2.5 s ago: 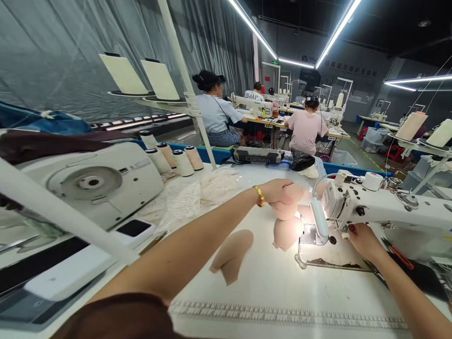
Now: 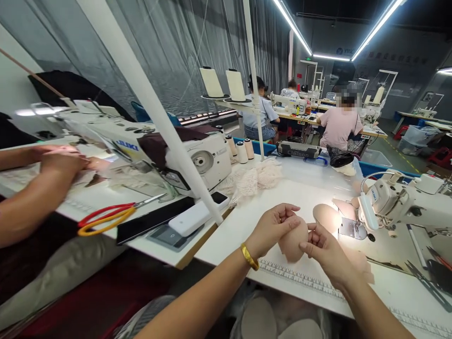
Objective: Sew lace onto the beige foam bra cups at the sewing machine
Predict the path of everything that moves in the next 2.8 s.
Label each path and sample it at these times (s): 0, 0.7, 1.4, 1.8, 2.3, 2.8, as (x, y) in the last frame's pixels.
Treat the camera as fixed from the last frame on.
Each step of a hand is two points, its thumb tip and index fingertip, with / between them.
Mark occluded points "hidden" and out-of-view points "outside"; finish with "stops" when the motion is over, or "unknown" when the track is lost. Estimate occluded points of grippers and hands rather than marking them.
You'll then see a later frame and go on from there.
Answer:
beige foam bra cup: (293, 239) (341, 257) (293, 225) (292, 224) hidden hidden
beige foam bra cup: (359, 266) (350, 263) (344, 260) (333, 247) (288, 225) (289, 224)
left hand: (301, 220)/(299, 211) (331, 261)/(333, 246) (296, 228)/(291, 209) (336, 251)/(331, 243) (290, 223)/(286, 202) (336, 254)/(334, 249)
right hand: (300, 244)/(300, 234) (353, 268)/(347, 249) (360, 263)/(353, 258) (351, 271)/(352, 250) (357, 264)/(352, 254) (353, 270)/(354, 248)

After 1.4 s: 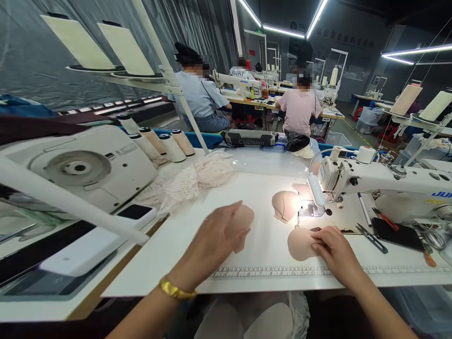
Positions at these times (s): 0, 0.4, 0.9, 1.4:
beige foam bra cup: (302, 243) (285, 235) (235, 226) (236, 224)
left hand: (247, 226)/(242, 206) (287, 239)/(286, 231) (237, 222)/(235, 200) (290, 241)/(290, 236)
right hand: (318, 241)/(311, 238) (307, 252)/(307, 232) (315, 243)/(311, 235) (310, 250)/(309, 230)

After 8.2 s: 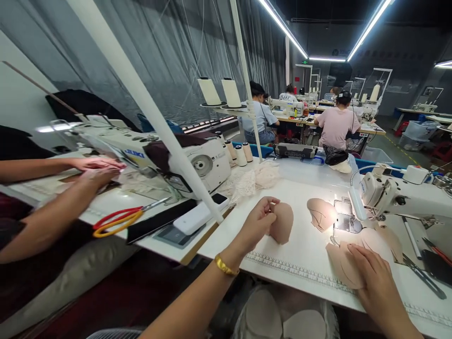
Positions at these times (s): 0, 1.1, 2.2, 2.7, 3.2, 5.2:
beige foam bra cup: (346, 264) (345, 263) (344, 269) (296, 226) hidden hidden
left hand: (274, 215)/(277, 202) (295, 224)/(286, 211) (346, 267)/(340, 253) (296, 220)/(295, 210) unknown
right hand: (360, 271)/(348, 249) (364, 268)/(354, 272) (354, 284)/(359, 261) (342, 265)/(338, 251) (327, 225)/(330, 214) (384, 262)/(380, 245)

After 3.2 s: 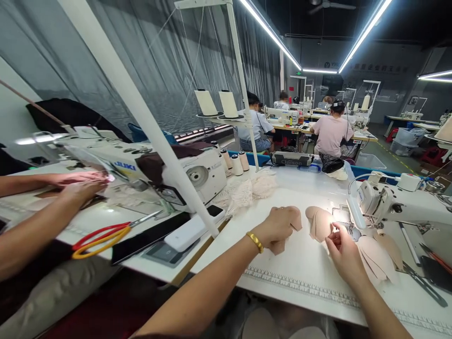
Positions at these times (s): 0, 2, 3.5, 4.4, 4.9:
beige foam bra cup: (374, 257) (373, 252) (306, 239) hidden hidden
beige foam bra cup: hidden hidden (339, 250) (358, 269) (341, 266)
right hand: (328, 235)/(330, 223) (387, 272)/(383, 254) (357, 256)/(344, 253) (384, 291)/(365, 270) (362, 254)/(352, 255)

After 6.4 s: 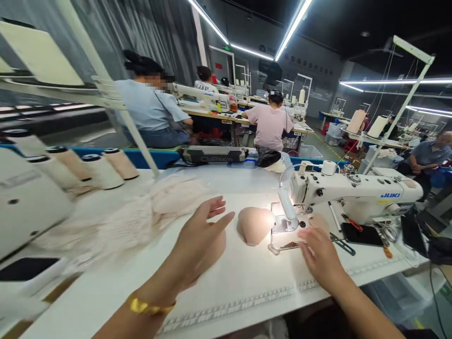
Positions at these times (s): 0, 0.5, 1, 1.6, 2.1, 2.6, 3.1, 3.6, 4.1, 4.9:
beige foam bra cup: (315, 234) (317, 231) (258, 270) (205, 241) (200, 246) (200, 246) hidden hidden hidden hidden
beige foam bra cup: hidden hidden (317, 233) (317, 233) (310, 233) (255, 265) (204, 248) (202, 242) stops
left hand: (236, 210)/(226, 201) (294, 259)/(297, 260) (245, 253)/(246, 268) (200, 224)/(189, 236) (227, 257)/(227, 251) (254, 266)/(254, 259) (189, 238)/(185, 219) (249, 212)/(247, 209) (269, 222)/(263, 208) (320, 253)/(312, 242)
right hand: (303, 243)/(294, 235) (322, 243)/(314, 230) (269, 263)/(269, 255) (264, 226)/(262, 225) (313, 238)/(306, 236) (315, 240)/(307, 231) (275, 249)/(276, 242) (286, 237)/(285, 230) (333, 221)/(329, 222) unknown

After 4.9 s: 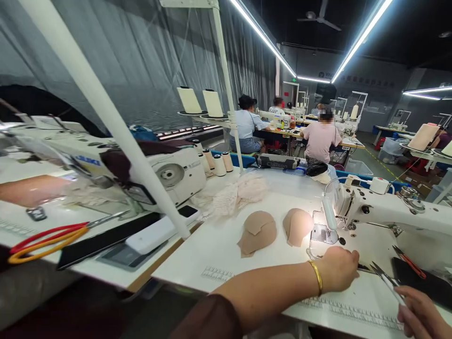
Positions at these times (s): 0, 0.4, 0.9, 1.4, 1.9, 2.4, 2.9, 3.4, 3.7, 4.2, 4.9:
white marking pen: hidden hidden (333, 275) (335, 259) (352, 270) (338, 270) (336, 317) (337, 318) (338, 332) outside (334, 336)
stack of beige foam bra cups: (297, 226) (300, 225) (320, 249) (314, 246) (323, 257) (318, 260) outside outside outside (291, 326) outside
left hand: (359, 279)/(351, 262) (311, 234)/(301, 210) (296, 263)/(309, 248) (311, 247)/(306, 230) (324, 236)/(313, 220) (321, 265)/(320, 249) outside/(321, 336) outside/(313, 325) outside/(307, 338) (281, 321)/(290, 283) (287, 326)/(306, 314)

